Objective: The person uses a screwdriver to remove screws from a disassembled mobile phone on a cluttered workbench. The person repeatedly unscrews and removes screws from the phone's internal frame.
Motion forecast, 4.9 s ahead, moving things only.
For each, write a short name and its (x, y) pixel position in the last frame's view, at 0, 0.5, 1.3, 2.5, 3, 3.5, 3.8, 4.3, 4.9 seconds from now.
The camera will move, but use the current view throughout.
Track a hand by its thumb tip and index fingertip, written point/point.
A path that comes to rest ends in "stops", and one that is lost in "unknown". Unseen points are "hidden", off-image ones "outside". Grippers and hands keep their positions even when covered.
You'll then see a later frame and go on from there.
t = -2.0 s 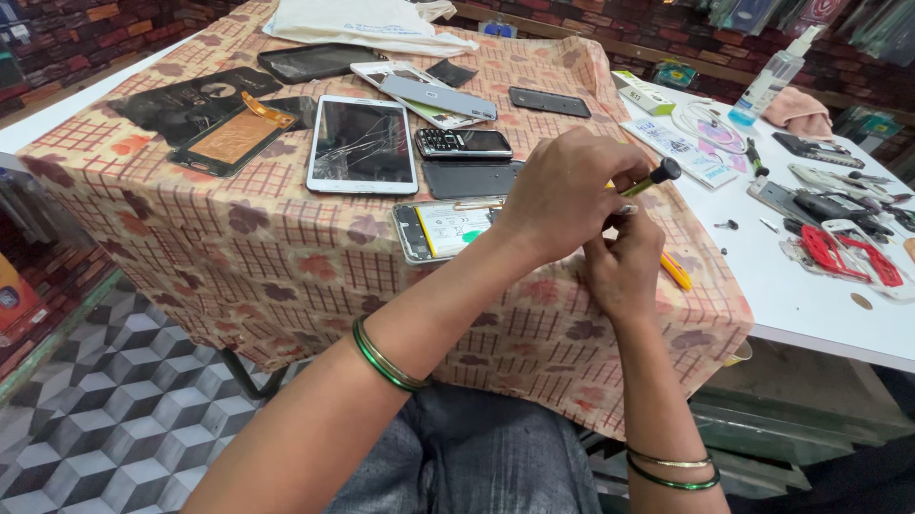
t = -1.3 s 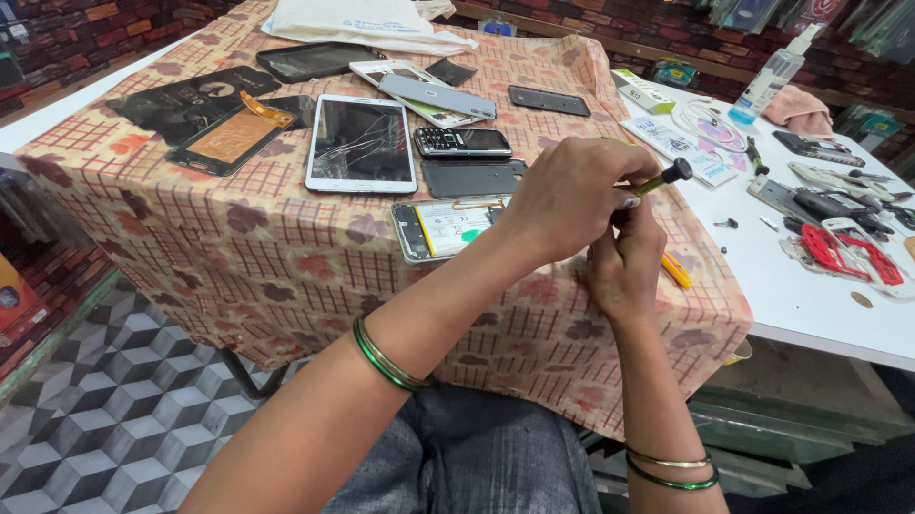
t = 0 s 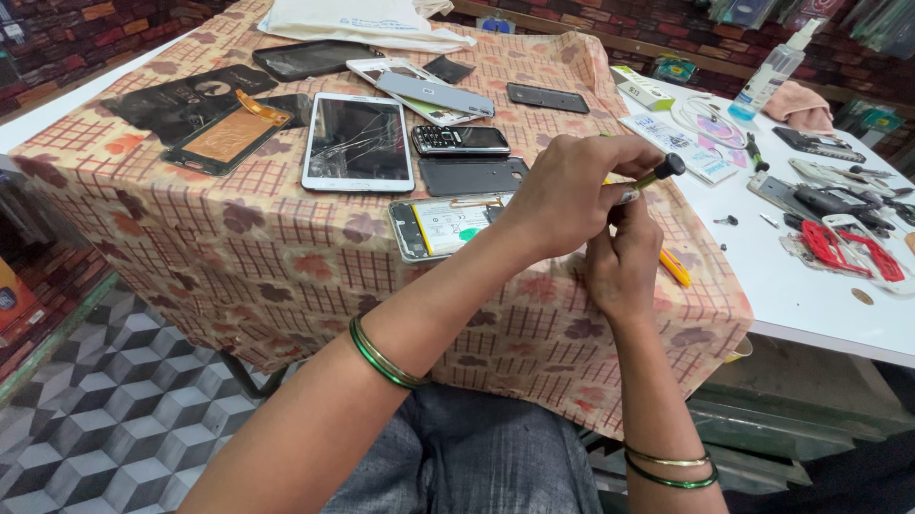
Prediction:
left hand: (624, 187)/(657, 151) (623, 187)/(639, 159) (637, 179)/(633, 167) (523, 265)/(542, 248) (520, 267)/(541, 245) (520, 265)/(543, 243) (519, 266)/(544, 241) (532, 268)/(546, 241) (569, 186)/(573, 179)
right hand: (597, 215)/(600, 204) (588, 212)/(600, 211) (605, 200)/(608, 192) (581, 200)/(582, 207) stops

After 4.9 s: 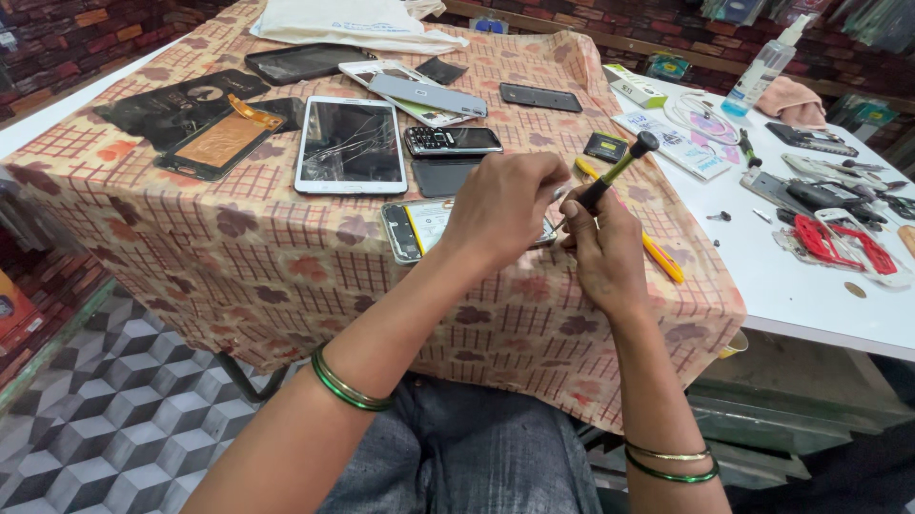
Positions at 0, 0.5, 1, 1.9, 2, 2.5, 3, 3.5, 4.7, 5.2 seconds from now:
black and green precision screwdriver: (599, 187) (599, 187) (599, 186) (597, 185) (598, 186) (601, 188) (603, 190) (596, 189) (582, 163) (498, 221)
left hand: (557, 183)/(562, 176) (600, 183)/(612, 149) (606, 178)/(615, 153) (600, 175)/(620, 142) (605, 180)/(612, 150) (608, 181)/(620, 151) (598, 184)/(622, 156) (609, 187)/(603, 166) (606, 139)/(611, 119) (512, 231)/(513, 217)
right hand: (567, 202)/(569, 205) (581, 207)/(578, 201) (575, 209)/(584, 203) (576, 210)/(579, 207) (574, 212)/(578, 208) (577, 220)/(580, 208) (578, 218)/(577, 207) (573, 211)/(577, 207) (571, 212)/(571, 209) (564, 230)/(564, 227)

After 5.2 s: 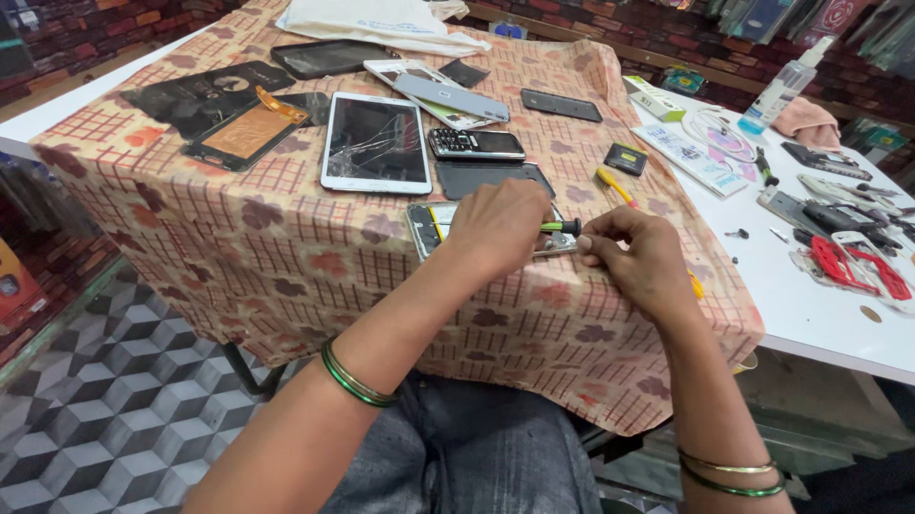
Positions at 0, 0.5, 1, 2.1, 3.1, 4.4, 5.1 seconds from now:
black and green precision screwdriver: (522, 227) (523, 232) (519, 231) (527, 214) (627, 182) (613, 181) (615, 190)
left hand: (535, 237)/(537, 224) (528, 230)/(542, 231) (525, 222)/(534, 223) (544, 226)/(559, 197) (573, 193)/(582, 183) (607, 184)/(626, 151) (629, 191)/(621, 163)
right hand: (586, 239)/(587, 236) (586, 240)/(583, 233) (575, 242)/(572, 232) (572, 242)/(575, 213) (591, 211)/(596, 189) (588, 221)/(582, 216) (590, 231)/(586, 224)

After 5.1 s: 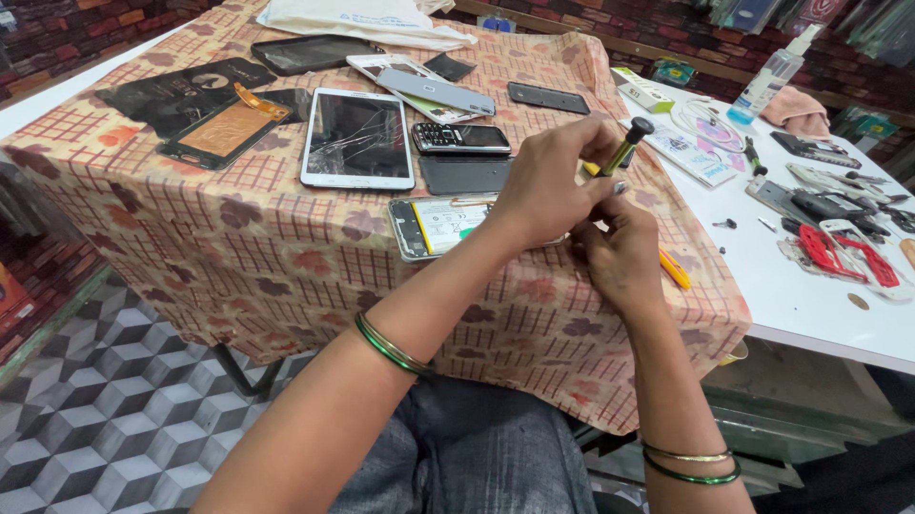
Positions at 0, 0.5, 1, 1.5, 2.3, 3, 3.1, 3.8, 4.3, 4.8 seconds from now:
left hand: (615, 182)/(606, 154) (613, 167)/(623, 162) (607, 165)/(617, 161) (607, 169)/(603, 156) (609, 171)/(630, 156) (623, 191)/(595, 168) (625, 190)/(605, 175) (613, 177)/(600, 155) (624, 179)/(629, 160) (635, 170)/(626, 153)
right hand: (578, 223)/(574, 216) (580, 221)/(574, 219) (578, 225)/(571, 223) (578, 221)/(570, 221) (573, 220)/(572, 218) (581, 222)/(577, 215) (579, 225)/(581, 213) (585, 212)/(584, 199) (590, 200)/(589, 185) (590, 205)/(602, 187)

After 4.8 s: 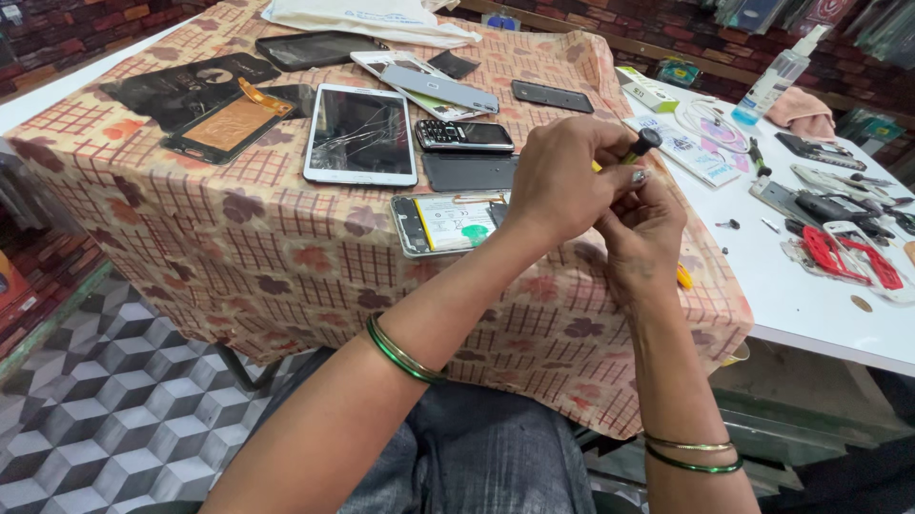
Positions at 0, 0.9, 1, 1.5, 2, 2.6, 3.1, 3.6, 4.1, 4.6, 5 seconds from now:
black and green precision screwdriver: (606, 184) (606, 184) (601, 181) (604, 185) (600, 186) (615, 187) (650, 188) (621, 179) (583, 192) (580, 194) (571, 197)
left hand: (638, 170)/(629, 153) (627, 158)/(638, 139) (612, 160)/(622, 147) (627, 164)/(630, 140) (626, 178)/(619, 161) (603, 184)/(615, 155) (473, 261)/(486, 232) (459, 267)/(478, 240) (459, 267)/(478, 242) (422, 265)/(433, 228) (457, 250)/(452, 213)
right hand: (592, 205)/(605, 187) (594, 191)/(586, 180) (593, 201)/(585, 182) (575, 205)/(588, 183) (582, 207)/(598, 180) (595, 205)/(604, 193) (638, 172)/(637, 173) (617, 171)/(595, 184) (567, 195)/(559, 209) (561, 200)/(556, 211) (548, 212)/(544, 199)

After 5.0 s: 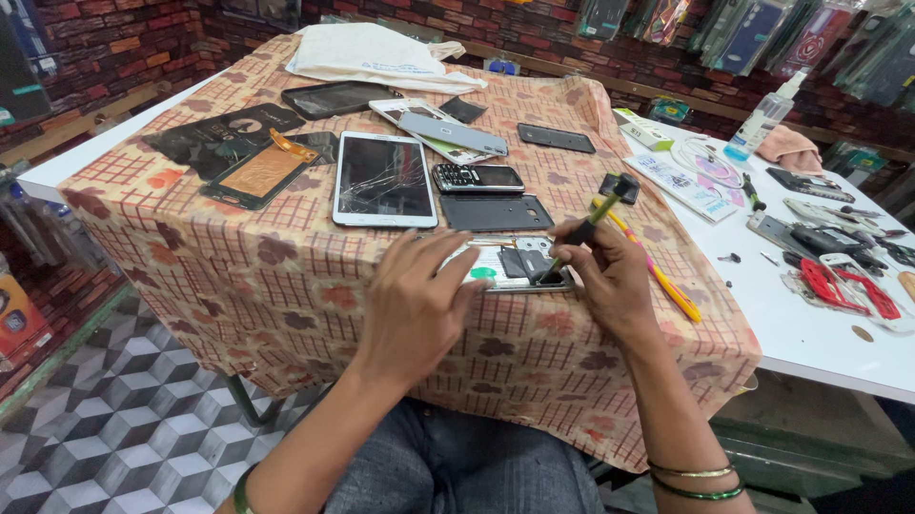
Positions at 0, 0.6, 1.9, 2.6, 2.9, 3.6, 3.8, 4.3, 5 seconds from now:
black and green precision screwdriver: (582, 233) (578, 225) (570, 226) (561, 221) (568, 223) (570, 226) (572, 230) (558, 224) (559, 216)
left hand: (480, 283)/(475, 249) (592, 214)/(609, 194) (588, 220)/(575, 199) (574, 215)/(574, 198) (593, 229)/(564, 209) (594, 227)/(568, 210) (601, 239)/(571, 213) (581, 222)/(575, 203) (569, 214)/(570, 201)
right hand: (560, 247)/(556, 235) (562, 254)/(550, 253) (552, 258)/(553, 244) (557, 257)/(539, 242) (553, 258)/(556, 248) (554, 259)/(553, 241) (555, 261)/(566, 244) (554, 257)/(541, 243) (558, 248)/(539, 240)

